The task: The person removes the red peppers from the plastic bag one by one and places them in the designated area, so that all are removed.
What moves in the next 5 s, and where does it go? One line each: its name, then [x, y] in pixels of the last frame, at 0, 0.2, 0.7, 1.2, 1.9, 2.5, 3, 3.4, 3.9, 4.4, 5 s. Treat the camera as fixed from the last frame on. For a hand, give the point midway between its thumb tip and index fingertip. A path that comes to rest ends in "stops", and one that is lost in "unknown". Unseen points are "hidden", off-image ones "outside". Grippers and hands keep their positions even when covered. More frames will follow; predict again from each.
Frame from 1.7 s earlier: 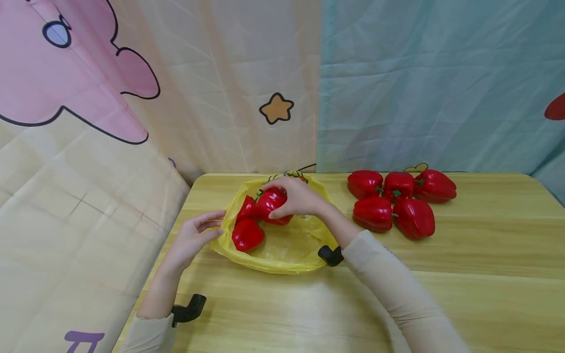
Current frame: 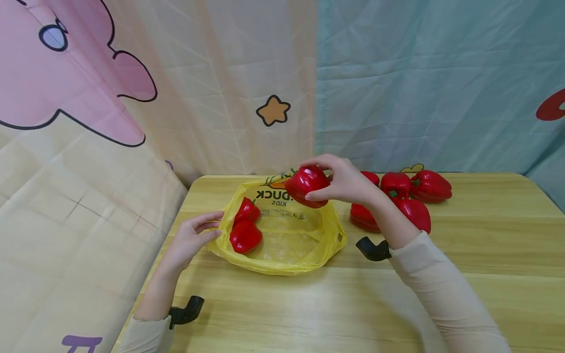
red bell pepper: [307, 186] [313, 186] [340, 177] [386, 174] [432, 187] [453, 199] [454, 209] [457, 215] [455, 219] [452, 221] [450, 216]
right hand: [302, 182] [308, 181] [337, 173] [384, 167] [435, 178] [455, 189] [456, 200] [458, 206] [457, 210] [455, 212] [452, 207]

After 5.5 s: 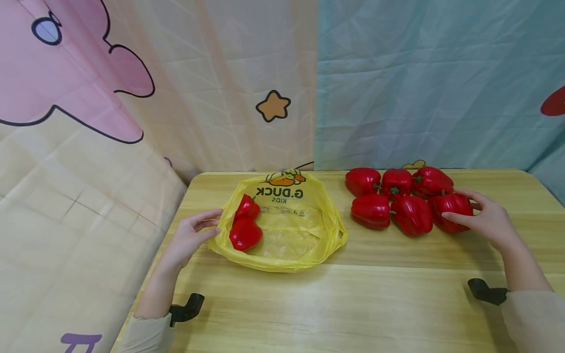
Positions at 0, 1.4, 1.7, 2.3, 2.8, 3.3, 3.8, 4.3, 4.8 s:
right hand: [452, 202] [445, 179] [408, 168] [336, 169] [295, 180] [267, 197] [252, 214] [246, 230] [242, 237]

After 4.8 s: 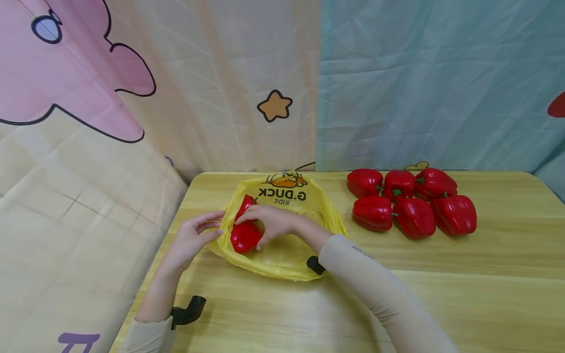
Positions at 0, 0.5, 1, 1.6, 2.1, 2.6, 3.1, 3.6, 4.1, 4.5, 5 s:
red bell pepper: [246, 236] [246, 237] [247, 237] [250, 231] [258, 217] [272, 201] [297, 185] [330, 184] [355, 194] [375, 209] [387, 230]
right hand: [243, 238] [244, 239] [246, 238] [249, 233] [257, 217] [271, 201] [298, 184] [333, 182] [359, 194] [379, 210] [389, 234]

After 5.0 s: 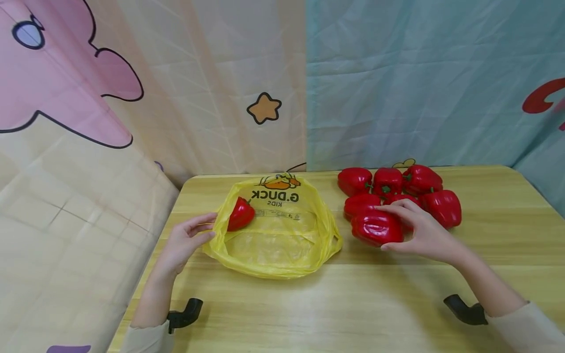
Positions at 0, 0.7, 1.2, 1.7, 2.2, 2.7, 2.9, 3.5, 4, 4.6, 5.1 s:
red bell pepper: [377, 227] [376, 241] [374, 242] [371, 242] stops
right hand: [380, 230] [378, 243] [376, 244] [373, 243] [375, 243] [376, 225] [371, 213] [318, 197] [281, 202] [258, 208] [246, 211]

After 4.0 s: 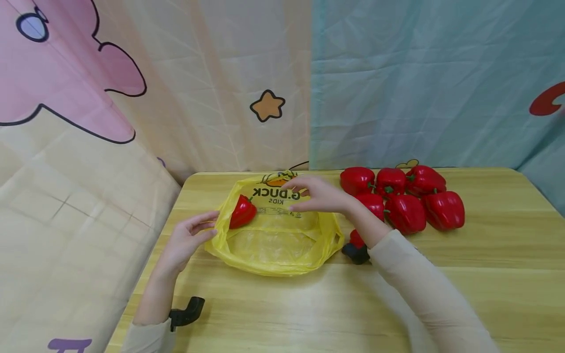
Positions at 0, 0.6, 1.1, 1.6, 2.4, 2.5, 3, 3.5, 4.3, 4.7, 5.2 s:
right hand: [283, 201] [260, 206] [247, 209] [243, 207] [239, 206] [238, 206] [239, 207] [240, 212] [245, 218] [245, 218] [248, 212]

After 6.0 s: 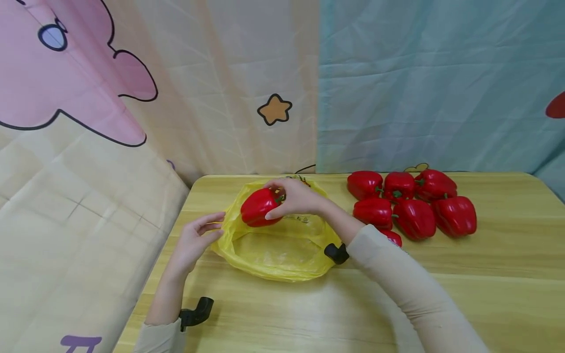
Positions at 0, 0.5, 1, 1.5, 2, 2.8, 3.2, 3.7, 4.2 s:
red bell pepper: [261, 208] [272, 202] [291, 193] [315, 189] [344, 193] [386, 208] [409, 216] [426, 230] [440, 241]
right hand: [262, 203] [274, 197] [296, 189] [321, 186] [353, 189] [402, 207] [423, 214] [441, 227] [456, 237]

